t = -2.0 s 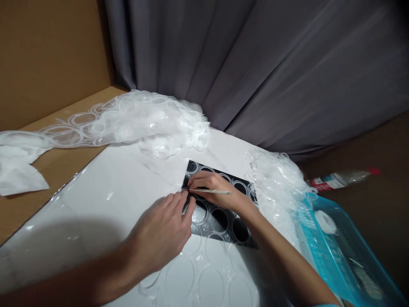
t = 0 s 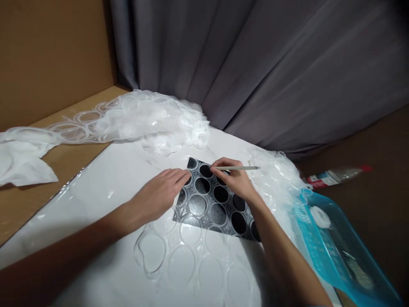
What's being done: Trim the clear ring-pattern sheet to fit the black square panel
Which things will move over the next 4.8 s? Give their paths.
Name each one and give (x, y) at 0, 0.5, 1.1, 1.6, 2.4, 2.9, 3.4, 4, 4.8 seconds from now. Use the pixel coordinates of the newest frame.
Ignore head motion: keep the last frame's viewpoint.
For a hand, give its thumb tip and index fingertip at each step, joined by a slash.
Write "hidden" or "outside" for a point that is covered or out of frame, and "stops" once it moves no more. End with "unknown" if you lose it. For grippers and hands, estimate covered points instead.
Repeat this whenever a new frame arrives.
white craft knife: (235, 168) (212, 162) (211, 162) (202, 181) (332, 194) (278, 203) (269, 193) (293, 173) (257, 163)
clear ring-pattern sheet: (203, 237) (201, 232) (199, 232) (199, 232) (207, 228) (222, 231) (217, 228) (220, 214) (216, 200)
left hand: (171, 186)/(193, 177) (175, 188)/(195, 175) (180, 188)/(194, 178) (183, 184)/(192, 179) (183, 183)/(189, 180) (195, 162)/(194, 152) (205, 152)/(192, 151) (197, 134)/(190, 135) (192, 131)/(190, 129)
right hand: (212, 167)/(212, 170) (193, 168)/(194, 168) (192, 167)/(193, 168) (192, 172)/(189, 174) (304, 180)/(303, 182) (262, 193)/(262, 196) (256, 190)/(259, 194) (273, 166)/(274, 173) (245, 165)/(246, 167)

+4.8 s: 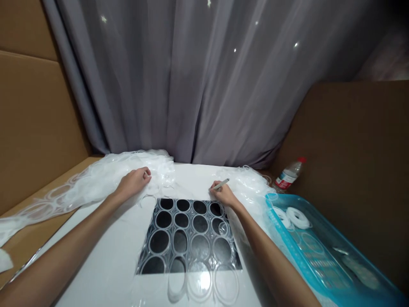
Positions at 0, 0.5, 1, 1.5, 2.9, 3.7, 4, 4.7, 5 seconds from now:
white craft knife: (220, 185) (239, 209) (257, 295) (246, 290) (266, 304) outside outside (230, 303) outside
clear ring-pattern sheet: (189, 237) (185, 236) (184, 244) (183, 243) stops
left hand: (152, 177)/(152, 175) (204, 289)/(214, 272) outside/(224, 306) outside/(222, 306) outside outside/(216, 288) (198, 301)/outside outside outside
right hand: (212, 190)/(213, 192) (222, 215)/(223, 217) (231, 274)/(229, 288) (222, 277)/(221, 293) (256, 278)/(246, 265) (243, 303)/outside outside (207, 291)/(201, 285) (205, 293)/(200, 296)

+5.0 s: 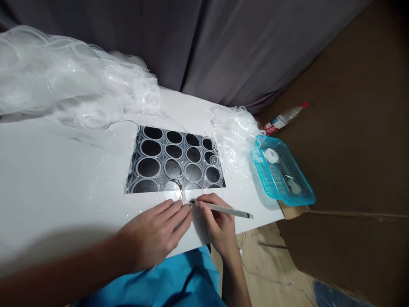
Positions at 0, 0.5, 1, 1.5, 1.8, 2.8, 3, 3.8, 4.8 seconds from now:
white craft knife: (222, 210) (219, 216) (215, 236) (273, 211) (236, 240) (212, 213) stops
left hand: (180, 230)/(193, 213) (177, 228)/(191, 211) (175, 222)/(187, 210) (177, 221)/(190, 210) (178, 208)/(187, 196) (182, 244)/(189, 226) (177, 236)/(190, 218) (176, 226)/(183, 210) (176, 223)/(179, 214)
right hand: (201, 202)/(195, 203) (196, 205)/(190, 205) (199, 206)/(191, 206) (252, 180)/(250, 179) (199, 227)/(199, 232) (184, 204)/(182, 206) (186, 204)/(182, 206) (185, 203)/(182, 204) (183, 205)/(181, 207)

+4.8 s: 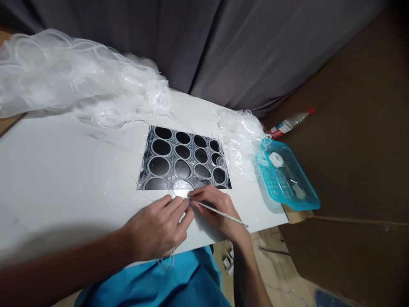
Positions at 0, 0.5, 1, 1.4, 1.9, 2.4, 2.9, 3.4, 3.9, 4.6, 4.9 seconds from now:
white craft knife: (220, 213) (217, 224) (237, 170) (275, 173) (241, 212) (214, 187) (216, 200) (235, 232) (224, 222) (202, 147) (205, 154)
clear ring-pattern sheet: (183, 170) (183, 169) (181, 168) (186, 165) (186, 164) (183, 165) (181, 167) (179, 183) (179, 183) (176, 192) (176, 191)
left hand: (185, 221)/(188, 212) (185, 219)/(186, 214) (183, 220)/(185, 215) (185, 218)/(194, 209) (174, 183)/(179, 176) (143, 124)/(150, 139) (143, 122)/(149, 139) (140, 135)/(139, 136) (143, 134)/(138, 139) (158, 140)/(160, 143) (169, 153)/(169, 162)
right hand: (193, 203)/(190, 205) (195, 204)/(188, 205) (220, 154)/(217, 157) (247, 155)/(244, 158) (201, 206)/(201, 211) (194, 184)/(191, 188) (186, 203)/(186, 210) (194, 245)/(198, 244) (190, 233)/(194, 233) (174, 141)/(175, 146) (178, 147)/(178, 152)

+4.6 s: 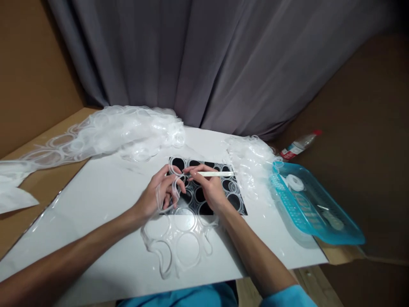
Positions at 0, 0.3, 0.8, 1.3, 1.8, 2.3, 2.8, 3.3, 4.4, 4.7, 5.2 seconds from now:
white craft knife: (213, 174) (216, 180) (215, 183) (213, 192) (233, 174) (221, 175) (228, 174) (230, 173) (215, 175) (237, 167) (210, 181)
left hand: (179, 170)/(179, 172) (187, 180)/(187, 188) (186, 183)/(187, 192) (183, 189)/(180, 196) (172, 168)/(174, 175) (176, 168)/(181, 170) (177, 168)/(176, 176) (174, 166)/(173, 173) (175, 164)/(175, 170) (173, 162)/(174, 167) (185, 186)/(188, 168)
right hand: (190, 170)/(191, 174) (194, 176)/(194, 179) (192, 177)/(193, 182) (187, 180)/(187, 185) (213, 166)/(212, 171) (212, 169)/(210, 174) (210, 167)/(212, 173) (217, 163)/(215, 168) (203, 170)/(205, 175) (216, 169)/(221, 175) (187, 190)/(188, 194)

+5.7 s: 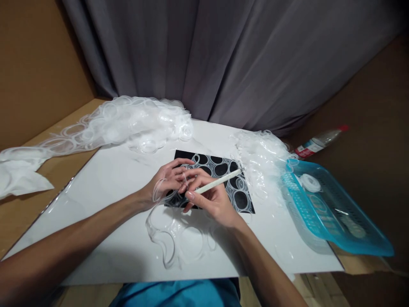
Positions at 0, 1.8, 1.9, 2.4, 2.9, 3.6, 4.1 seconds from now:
white craft knife: (216, 182) (196, 143) (192, 145) (192, 143) (208, 158) (214, 169) (208, 176)
left hand: (186, 187)/(192, 163) (173, 163)/(169, 157) (174, 164)/(168, 161) (174, 153)/(157, 158) (188, 171)/(183, 175) (186, 168)/(182, 170) (188, 172)/(183, 173)
right hand: (185, 195)/(188, 200) (179, 152)/(183, 158) (178, 154)/(181, 159) (177, 152)/(177, 162) (192, 166)/(187, 168) (190, 168)/(193, 175) (188, 170)/(188, 177)

